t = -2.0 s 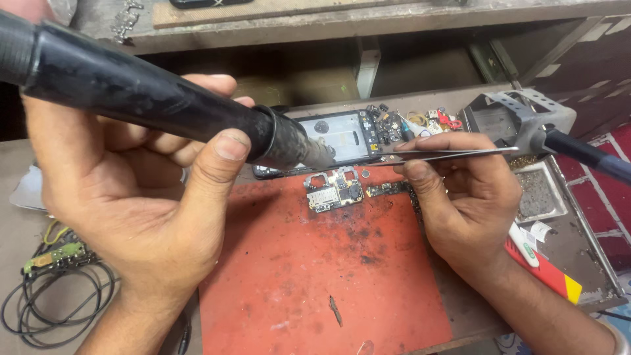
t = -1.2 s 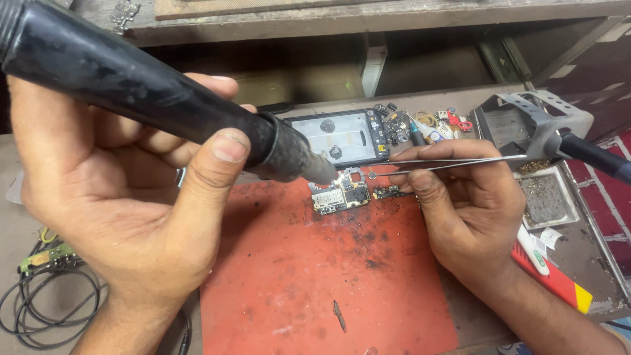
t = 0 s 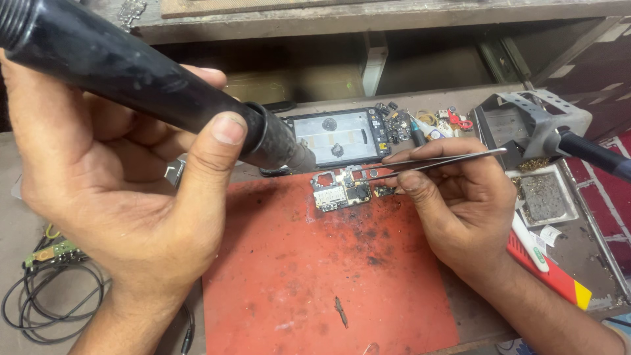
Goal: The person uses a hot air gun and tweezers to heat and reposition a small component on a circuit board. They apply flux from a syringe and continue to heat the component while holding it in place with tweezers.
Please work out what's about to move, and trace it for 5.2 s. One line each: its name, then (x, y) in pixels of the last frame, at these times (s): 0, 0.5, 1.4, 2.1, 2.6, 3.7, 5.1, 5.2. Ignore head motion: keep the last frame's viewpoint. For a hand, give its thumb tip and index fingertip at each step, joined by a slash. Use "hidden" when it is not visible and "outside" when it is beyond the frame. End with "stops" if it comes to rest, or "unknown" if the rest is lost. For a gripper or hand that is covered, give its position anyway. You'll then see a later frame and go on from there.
left hand: (223, 111)/(40, 15) (228, 106)/outside (233, 113)/outside (233, 114)/(80, 3) (238, 113)/(83, 0) (238, 115)/(83, 6) (233, 109)/(77, 1) (232, 110)/(84, 3)
right hand: (410, 173)/(422, 151) (402, 177)/(410, 156) (367, 167)/(374, 149) (364, 171)/(370, 155) (364, 173)/(370, 156) (362, 173)/(367, 158) (365, 173)/(373, 155) (367, 173)/(373, 155)

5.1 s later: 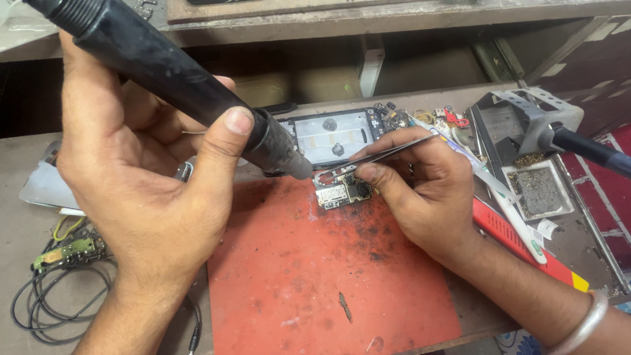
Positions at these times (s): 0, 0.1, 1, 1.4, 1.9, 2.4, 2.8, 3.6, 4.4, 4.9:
left hand: (238, 103)/(91, 1) (237, 104)/(98, 3) (236, 102)/(94, 3) (240, 103)/(95, 0) (243, 103)/(101, 4) (237, 104)/outside (238, 103)/outside (240, 103)/outside (229, 98)/outside (227, 98)/(83, 1)
right hand: (366, 168)/(373, 151) (368, 168)/(373, 151) (367, 169)/(370, 155) (367, 170)/(370, 155) (365, 170)/(368, 157) (366, 168)/(369, 154) (366, 169)/(369, 153) (365, 171)/(368, 157) (340, 180)/(342, 167) (335, 198)/(344, 186)

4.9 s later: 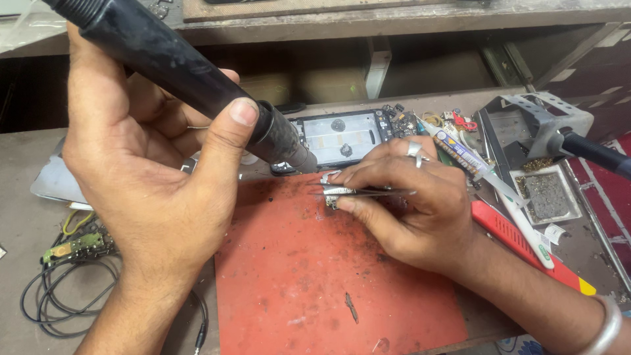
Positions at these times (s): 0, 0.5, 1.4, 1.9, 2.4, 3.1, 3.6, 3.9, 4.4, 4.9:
left hand: (240, 98)/(100, 0) (240, 96)/outside (240, 98)/(104, 0) (240, 94)/outside (239, 96)/outside (238, 91)/outside (237, 93)/outside (243, 95)/outside (244, 95)/outside (256, 102)/outside
right hand: (342, 198)/(352, 187) (345, 198)/(357, 187) (347, 199)/(353, 196) (388, 163)/(388, 168) (369, 165)/(369, 168) (383, 170)/(384, 152) (381, 170)/(384, 155) (380, 172)/(381, 157) stops

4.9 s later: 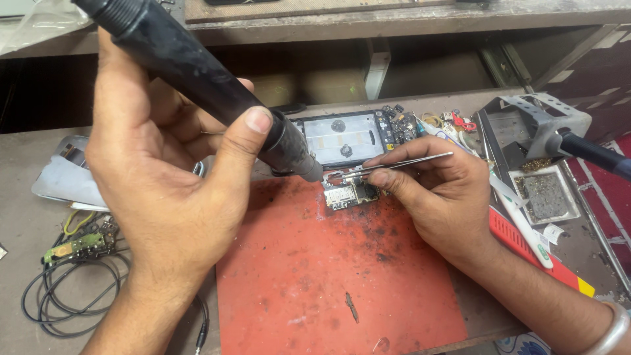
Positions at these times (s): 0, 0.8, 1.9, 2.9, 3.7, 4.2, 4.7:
left hand: (257, 104)/outside (248, 101)/outside (235, 92)/outside (241, 97)/outside (255, 108)/(129, 9) (253, 104)/(119, 5) (247, 104)/(121, 6)
right hand: (379, 172)/(380, 160) (382, 169)/(383, 158) (350, 198)/(359, 194) (429, 140)/(425, 131) (408, 176)/(413, 158) (395, 196)/(403, 176) (393, 197)/(400, 179)

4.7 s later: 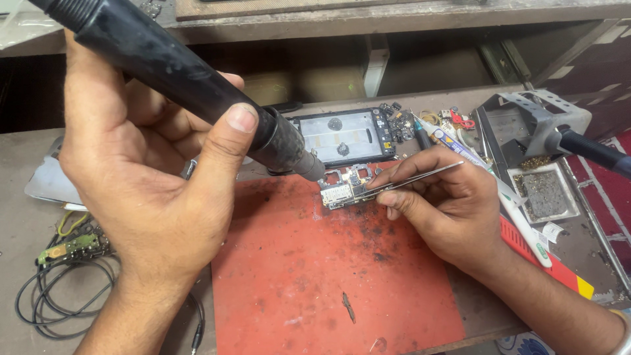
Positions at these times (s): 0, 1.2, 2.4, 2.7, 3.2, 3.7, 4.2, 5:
left hand: (240, 102)/(107, 1) (239, 102)/(104, 0) (242, 105)/(104, 0) (240, 102)/outside (241, 103)/outside (240, 102)/outside (243, 110)/outside (207, 91)/outside
right hand: (391, 196)/(398, 178) (392, 196)/(397, 178) (412, 165)/(427, 152) (409, 169)/(424, 155) (408, 169)/(421, 156) (412, 168)/(427, 153) (398, 183)/(411, 165) (388, 197)/(394, 183)

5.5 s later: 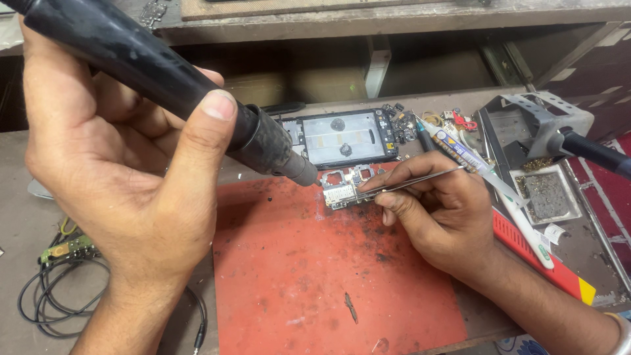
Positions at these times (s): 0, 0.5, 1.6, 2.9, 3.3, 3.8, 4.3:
left hand: (219, 89)/outside (219, 86)/outside (220, 93)/outside (225, 94)/outside (232, 105)/outside stops

